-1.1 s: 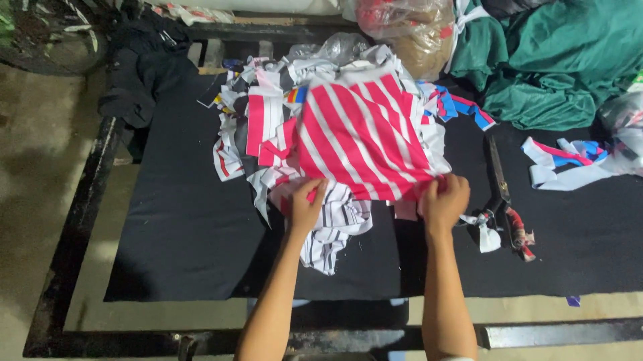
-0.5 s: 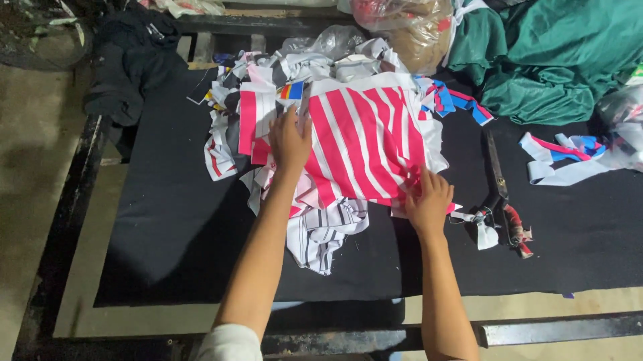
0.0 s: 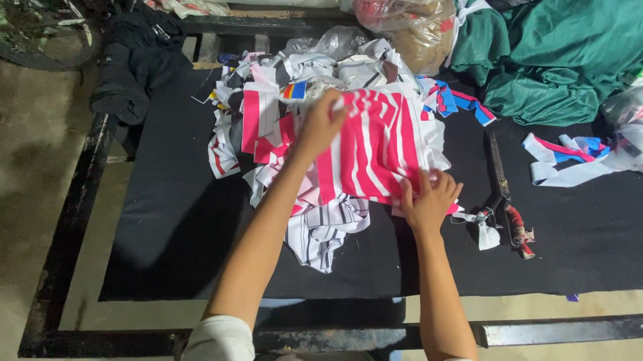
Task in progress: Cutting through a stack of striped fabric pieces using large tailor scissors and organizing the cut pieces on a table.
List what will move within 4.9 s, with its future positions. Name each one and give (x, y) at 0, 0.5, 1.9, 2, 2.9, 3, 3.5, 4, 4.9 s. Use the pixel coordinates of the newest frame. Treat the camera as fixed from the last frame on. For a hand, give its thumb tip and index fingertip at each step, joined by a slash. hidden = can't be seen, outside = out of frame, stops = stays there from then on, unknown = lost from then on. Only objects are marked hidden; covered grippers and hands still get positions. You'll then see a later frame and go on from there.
pink and white striped fabric piece: (370, 145) (397, 213) (378, 248) (380, 242) (351, 169) (352, 170) (354, 172) (378, 193) (358, 217)
left hand: (349, 115)/(346, 106) (375, 230)/(383, 225) (331, 253)/(319, 250) (325, 241)/(327, 239) (301, 165)/(295, 156) (308, 154)/(297, 141) (302, 138)/(302, 127) (337, 205)/(344, 197) (302, 199)/(304, 205)
right hand: (407, 183)/(419, 172) (398, 194)/(393, 183) (480, 220)/(469, 214) (478, 200)/(468, 201) (411, 186)/(415, 166) (416, 195)/(412, 173) (417, 201)/(405, 192) (398, 197)/(391, 171) (432, 185)/(429, 181)

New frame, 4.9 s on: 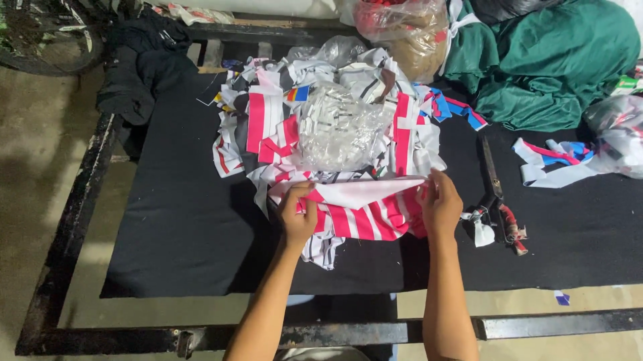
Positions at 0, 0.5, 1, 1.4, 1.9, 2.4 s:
pink and white striped fabric piece: (362, 209) (358, 207) (370, 207) (375, 209) (360, 140) (367, 145)
left hand: (308, 189)/(311, 195) (307, 190)/(302, 195) (298, 190)/(305, 188) (323, 194)/(321, 185) (298, 131)/(282, 126) (315, 168)/(312, 163)
right hand: (431, 180)/(428, 175) (414, 193)/(411, 178) (431, 193)/(433, 187) (438, 171)/(439, 179) (411, 130)/(437, 108) (409, 199)/(413, 188)

